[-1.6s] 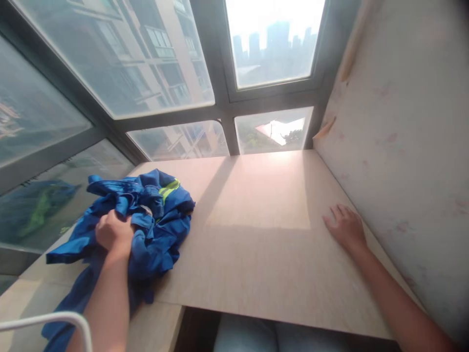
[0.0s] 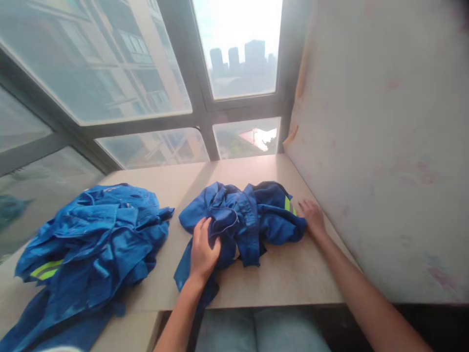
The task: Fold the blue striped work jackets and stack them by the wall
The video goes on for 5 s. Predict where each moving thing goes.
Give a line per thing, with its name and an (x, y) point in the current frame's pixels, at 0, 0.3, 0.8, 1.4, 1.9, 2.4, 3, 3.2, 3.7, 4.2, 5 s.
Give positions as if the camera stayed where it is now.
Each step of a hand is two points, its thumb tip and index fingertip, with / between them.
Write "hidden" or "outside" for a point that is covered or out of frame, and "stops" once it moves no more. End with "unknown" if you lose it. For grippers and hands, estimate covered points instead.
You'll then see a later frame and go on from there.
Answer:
blue work jacket with yellow stripes: (238, 223) (235, 225) (236, 229) (225, 266) (235, 258) stops
left hand: (218, 237)/(214, 221) (215, 260)/(213, 251) (197, 269)/(196, 265) (100, 265)/(96, 261) (242, 269)/(249, 260) (239, 280)/(248, 271) (241, 280)/(250, 265) (251, 279)/(255, 264) (255, 277)/(257, 272) (251, 274)/(256, 272) (244, 278)/(251, 275)
right hand: (297, 210)/(298, 204) (320, 214)/(317, 210) (253, 264)/(256, 267) (364, 209)/(365, 205) (253, 258)/(252, 256) (256, 267)/(252, 254) (260, 265)/(255, 267) (260, 265)/(257, 267) (259, 265)/(258, 270) (256, 275)/(252, 268) (262, 285)/(260, 286)

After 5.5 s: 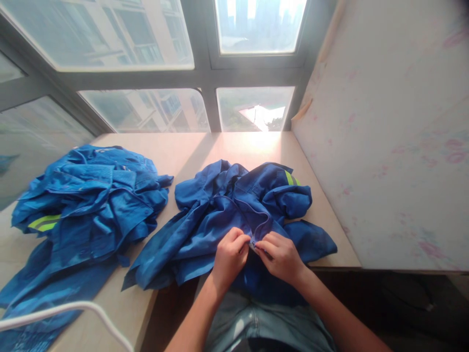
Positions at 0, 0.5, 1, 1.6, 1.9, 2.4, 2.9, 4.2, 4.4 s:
left hand: (245, 242)/(252, 242) (245, 243)/(251, 243) (245, 251)/(254, 250) (246, 248)/(255, 265) (249, 243)/(249, 263) (249, 245)/(246, 262) (248, 249)/(245, 264) (250, 250)/(252, 258) (250, 250)/(251, 259)
right hand: (259, 248)/(256, 251) (258, 248)/(256, 251) (259, 247)/(256, 251) (256, 245)/(254, 251) (257, 251)/(255, 257) (256, 255)/(257, 265) (249, 261)/(253, 274) (256, 263)/(246, 263) (253, 263)/(245, 261)

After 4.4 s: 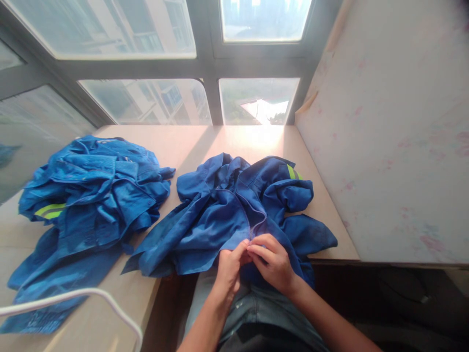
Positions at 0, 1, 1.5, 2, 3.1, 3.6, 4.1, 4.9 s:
blue work jacket with yellow stripes: (237, 215) (237, 217) (237, 216) (237, 217) (240, 212) (247, 185) (244, 184) (245, 179)
left hand: (251, 241)/(252, 249) (243, 249)/(243, 268) (242, 246)/(244, 263) (245, 245)/(244, 263) unknown
right hand: (254, 252)/(246, 251) (254, 248)/(243, 245) (248, 256)/(243, 244) (250, 254)/(244, 256) (257, 114)/(254, 117) (267, 12)/(262, 34) (284, 165)/(279, 162) (303, 205)/(299, 199)

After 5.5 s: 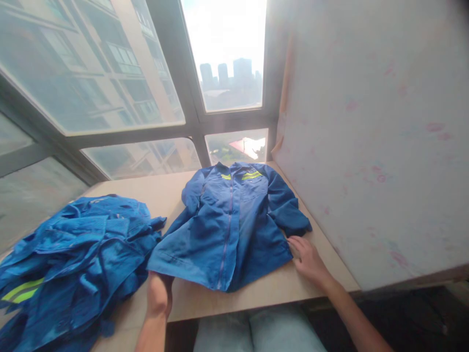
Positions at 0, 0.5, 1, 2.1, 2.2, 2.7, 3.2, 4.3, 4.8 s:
blue work jacket with yellow stripes: (231, 223) (234, 212) (234, 227) (236, 241) (236, 241) (235, 228) (238, 230) (242, 235) (240, 230)
right hand: (300, 255)/(288, 240) (312, 210)/(307, 202) (342, 248)/(330, 235) (260, 223)/(257, 218) (249, 213)/(246, 208) (232, 188)/(234, 187) (232, 188)/(234, 188) (232, 183)/(233, 184) (238, 165)/(237, 166)

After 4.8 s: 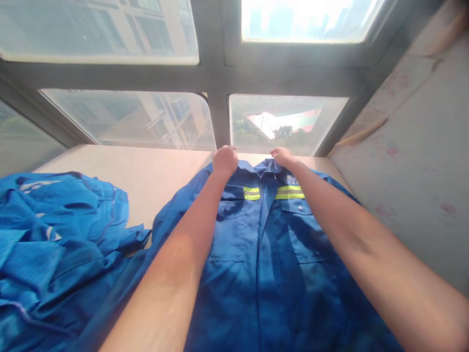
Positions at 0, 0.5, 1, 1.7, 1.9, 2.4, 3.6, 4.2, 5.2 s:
blue work jacket with yellow stripes: (260, 256) (257, 255) (255, 257) (259, 257) (258, 253) (247, 265) (247, 265) (247, 265) (245, 260)
left hand: (234, 156)/(235, 154) (232, 166)/(231, 161) (230, 169)/(227, 171) (228, 162)/(225, 165) (226, 158)/(226, 156) (234, 179)/(232, 177) unknown
right hand: (274, 156)/(269, 155) (279, 153)/(276, 145) unknown

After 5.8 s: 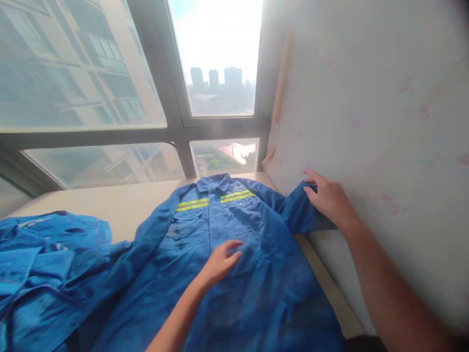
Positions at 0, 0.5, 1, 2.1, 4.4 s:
left hand: (241, 253)/(244, 245) (222, 264)/(232, 259) (246, 274)/(236, 268) (264, 298)/(261, 290) unknown
right hand: (308, 186)/(302, 173) (242, 271)/(228, 254) (301, 289)/(292, 277) (286, 297)/(279, 297) unknown

